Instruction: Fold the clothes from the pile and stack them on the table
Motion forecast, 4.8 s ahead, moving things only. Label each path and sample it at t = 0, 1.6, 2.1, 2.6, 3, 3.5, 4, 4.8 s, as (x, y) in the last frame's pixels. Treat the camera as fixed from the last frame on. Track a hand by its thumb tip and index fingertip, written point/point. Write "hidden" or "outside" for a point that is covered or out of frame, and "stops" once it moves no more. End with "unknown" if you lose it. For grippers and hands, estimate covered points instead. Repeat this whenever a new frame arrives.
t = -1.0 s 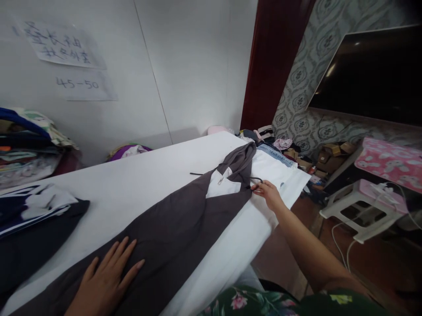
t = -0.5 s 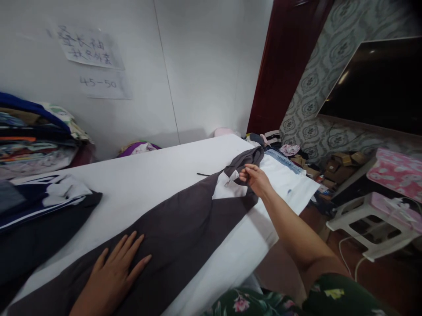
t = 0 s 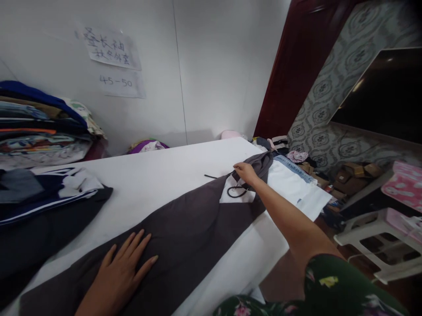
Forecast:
dark gray hoodie with white trim: (188, 232) (187, 231) (186, 227) (191, 230) (177, 247) (175, 253) (179, 255) (179, 253)
right hand: (237, 169)/(232, 168) (265, 164)/(265, 159) (264, 159)/(263, 160) (264, 153)/(263, 153) (229, 223)/(222, 216) (252, 204)/(248, 198) (220, 229)/(215, 226) (237, 232)/(233, 236)

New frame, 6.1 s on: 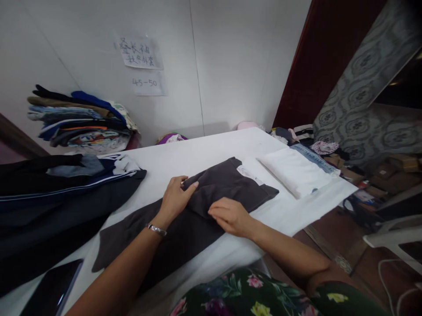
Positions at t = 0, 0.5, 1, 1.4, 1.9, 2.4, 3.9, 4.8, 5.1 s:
left hand: (196, 184)/(189, 180) (192, 197)/(187, 203) (207, 204)/(204, 191) (206, 206)/(202, 193) (206, 206)/(202, 193) (205, 204)/(202, 193) (204, 202)/(202, 195) (168, 196)/(167, 194) (191, 192)/(188, 186)
right hand: (214, 217)/(206, 216) (229, 216)/(222, 204) (225, 174)/(226, 162) (228, 172)/(231, 165) (223, 169)/(225, 163) (270, 180)/(268, 184) (203, 195)/(203, 184) stops

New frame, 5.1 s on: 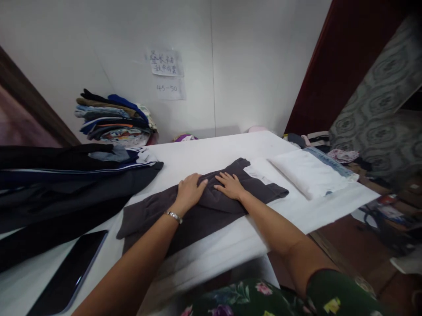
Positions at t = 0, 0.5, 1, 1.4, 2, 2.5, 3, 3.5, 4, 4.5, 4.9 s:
dark gray hoodie with white trim: (203, 206) (200, 208) (220, 200) (220, 201) (223, 202) (223, 203) (222, 201) (216, 204) (212, 209) (213, 208) (213, 205)
left hand: (203, 182)/(200, 178) (209, 191)/(208, 185) (223, 202)/(222, 185) (182, 208)/(181, 199) (156, 223)/(156, 219) (160, 221)/(155, 218) (156, 222)/(147, 209) (182, 208)/(178, 197) (178, 207)/(176, 196) (205, 187)/(204, 184) (224, 183)/(219, 186)
right hand: (214, 187)/(214, 177) (249, 172)/(254, 169) (266, 173)/(272, 173) (253, 173)/(252, 165) (208, 215)/(202, 214) (195, 219)/(189, 207) (195, 223)/(187, 213) (195, 224)/(187, 212) (230, 189)/(229, 178) (258, 161)/(252, 155) (254, 162)/(250, 161)

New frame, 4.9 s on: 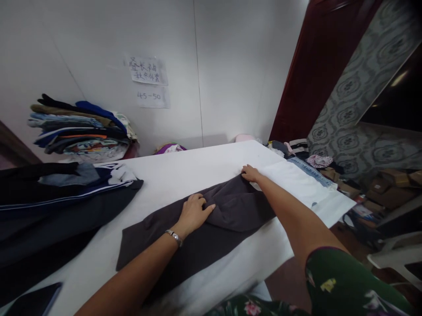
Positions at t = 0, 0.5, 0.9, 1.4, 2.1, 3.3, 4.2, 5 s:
dark gray hoodie with white trim: (202, 228) (199, 224) (200, 224) (205, 224) (211, 223) (204, 219) stops
left hand: (213, 204)/(208, 207) (208, 195)/(205, 201) (214, 198)/(207, 194) (211, 196)/(207, 196) (218, 188)/(212, 196) (226, 207)/(223, 195) (223, 207)/(218, 195) (223, 204)/(220, 197)
right hand: (243, 176)/(240, 174) (243, 173)/(242, 172) (252, 169)/(252, 165) (251, 189)/(247, 184) (233, 223)/(226, 221) (249, 202)/(249, 191) (232, 179)/(235, 173) (276, 198)/(275, 194)

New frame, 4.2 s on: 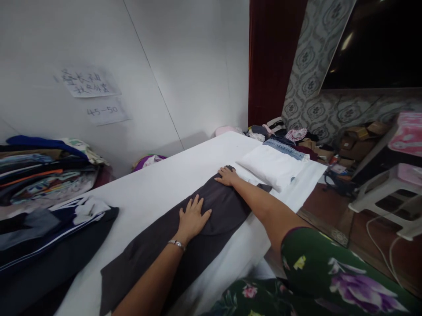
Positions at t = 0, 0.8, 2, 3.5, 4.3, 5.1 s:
left hand: (209, 210)/(203, 199) (207, 208)/(204, 200) (195, 215)/(191, 222) (193, 200)/(197, 201) (197, 197)/(194, 189) (199, 194)/(199, 190)
right hand: (214, 178)/(216, 171) (258, 184)/(257, 181) (205, 232)/(198, 228) (201, 233)/(190, 231) (205, 243)/(195, 234) (206, 229)/(197, 224)

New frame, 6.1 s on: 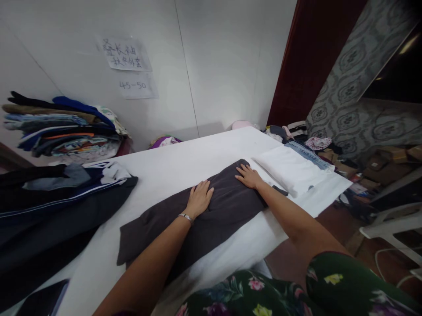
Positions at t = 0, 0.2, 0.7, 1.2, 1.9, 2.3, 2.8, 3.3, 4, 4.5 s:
dark gray hoodie with white trim: (203, 213) (204, 213) (206, 212) (207, 214) (207, 215) (205, 218) (204, 218) (201, 224) (203, 223) (203, 219)
left hand: (212, 189)/(212, 182) (214, 186)/(213, 180) (224, 202)/(218, 189) (212, 204)/(205, 195) (181, 192)/(181, 194) (179, 189)/(179, 196) (173, 196)/(167, 199) (162, 208)/(159, 202) (161, 205)/(158, 201) (133, 220)/(128, 216)
right hand: (235, 175)/(237, 167) (236, 175)/(237, 168) (227, 188)/(226, 178) (216, 194)/(214, 183) (214, 201)/(209, 190) (212, 180)/(208, 176) (212, 183)/(209, 181) stops

